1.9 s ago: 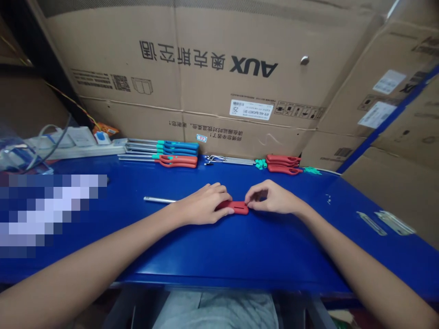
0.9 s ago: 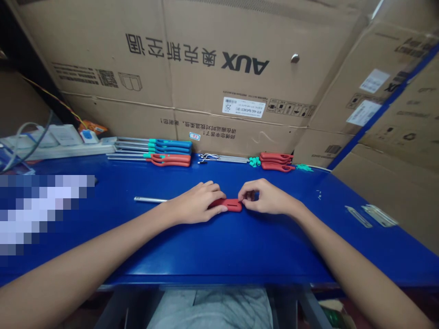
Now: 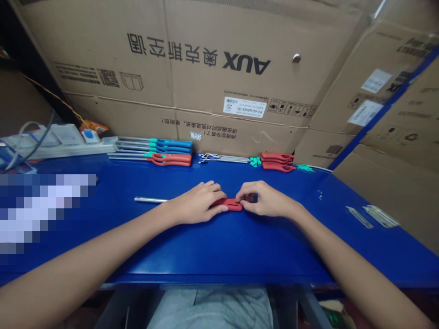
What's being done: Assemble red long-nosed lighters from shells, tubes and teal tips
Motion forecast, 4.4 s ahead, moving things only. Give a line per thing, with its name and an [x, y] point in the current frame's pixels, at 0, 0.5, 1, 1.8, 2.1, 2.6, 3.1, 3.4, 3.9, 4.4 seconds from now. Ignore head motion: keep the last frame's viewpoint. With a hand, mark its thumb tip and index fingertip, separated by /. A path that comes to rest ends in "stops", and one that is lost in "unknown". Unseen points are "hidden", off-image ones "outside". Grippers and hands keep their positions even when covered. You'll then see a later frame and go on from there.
purple-handled screwdriver: [258, 187] [258, 187] [258, 187] [258, 187] [258, 187] [258, 187] [261, 188] [257, 187] [249, 176] [250, 177]
right hand: [243, 204]/[237, 205] [248, 205]/[236, 205] [242, 203]/[238, 205] [240, 200]/[243, 205] [237, 199]/[240, 203] [237, 199]/[241, 203] [252, 189]/[259, 188] [251, 180]/[251, 183] [249, 173]/[246, 171] [246, 178]/[249, 159]

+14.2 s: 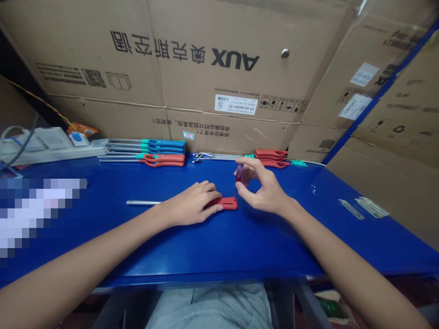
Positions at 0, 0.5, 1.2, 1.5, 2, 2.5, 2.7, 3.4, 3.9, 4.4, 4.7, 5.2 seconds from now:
purple-handled screwdriver: [239, 176] [240, 178] [242, 177] [268, 155] [268, 167] [263, 168] [263, 168] [261, 167] [260, 161] [241, 173] [226, 187] [227, 185]
teal plastic tip: hidden hidden hidden hidden hidden hidden hidden [243, 154] [247, 144] [234, 171] [221, 185] [215, 185]
left hand: [224, 207]/[221, 203] [223, 207]/[220, 203] [216, 183]/[220, 190] [212, 187]/[204, 190] [215, 211]/[209, 204] [216, 211]/[209, 205] [216, 211]/[210, 205] [217, 212]/[210, 205] [222, 212]/[214, 204] [219, 199]/[214, 186] [216, 193]/[212, 171] [214, 189]/[212, 186]
right hand: [239, 185]/[234, 163] [236, 185]/[233, 165] [235, 183]/[236, 163] [259, 159]/[265, 153] [266, 169]/[267, 169] [262, 172]/[263, 171] [262, 171]/[263, 170] [258, 165]/[259, 167] [257, 159]/[258, 160] [240, 173]/[240, 172] [227, 189]/[224, 191] [231, 187]/[225, 185]

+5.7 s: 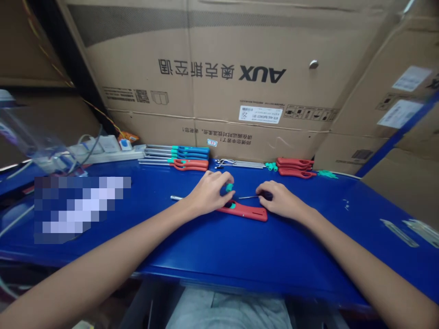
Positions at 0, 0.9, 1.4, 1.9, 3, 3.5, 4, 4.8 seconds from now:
red long-nosed lighter: [240, 210] [240, 192] [253, 174] [252, 178] [249, 180] stops
teal plastic tip: [229, 187] [218, 181] [217, 169] [221, 175] [198, 156] [199, 156] [199, 157] [199, 160]
left hand: [231, 192]/[230, 187] [224, 180]/[224, 183] [227, 173]/[219, 162] [231, 179]/[219, 173] [195, 146]/[198, 151] [197, 148]/[200, 152] [198, 149]/[201, 154] [199, 153]/[202, 157]
right hand: [260, 196]/[255, 196] [250, 201]/[243, 193] [262, 183]/[259, 177] [259, 186]/[256, 179] [261, 189]/[255, 183] stops

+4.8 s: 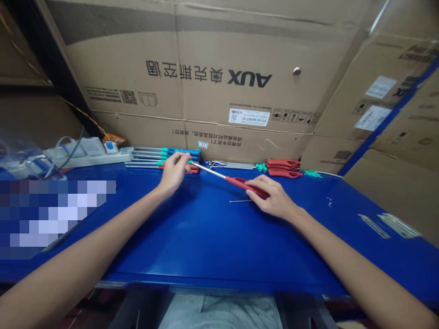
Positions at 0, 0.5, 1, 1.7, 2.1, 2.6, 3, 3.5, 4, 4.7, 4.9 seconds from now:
red long-nosed lighter: [238, 183] [239, 183] [238, 184] [242, 186] [242, 189] [246, 193] stops
teal plastic tip: [189, 163] [191, 162] [193, 164] [196, 165] [198, 167] [202, 168] stops
left hand: [189, 155]/[191, 159] [190, 156]/[192, 160] [197, 162]/[193, 160] [204, 166]/[196, 162] [206, 168]/[198, 164] [212, 171]/[203, 165] [206, 165]/[203, 165] stops
right hand: [249, 192]/[244, 184] [249, 190]/[244, 186] [249, 192]/[243, 186] [245, 194]/[242, 185] [246, 195]/[246, 196] [244, 196]/[246, 199] stops

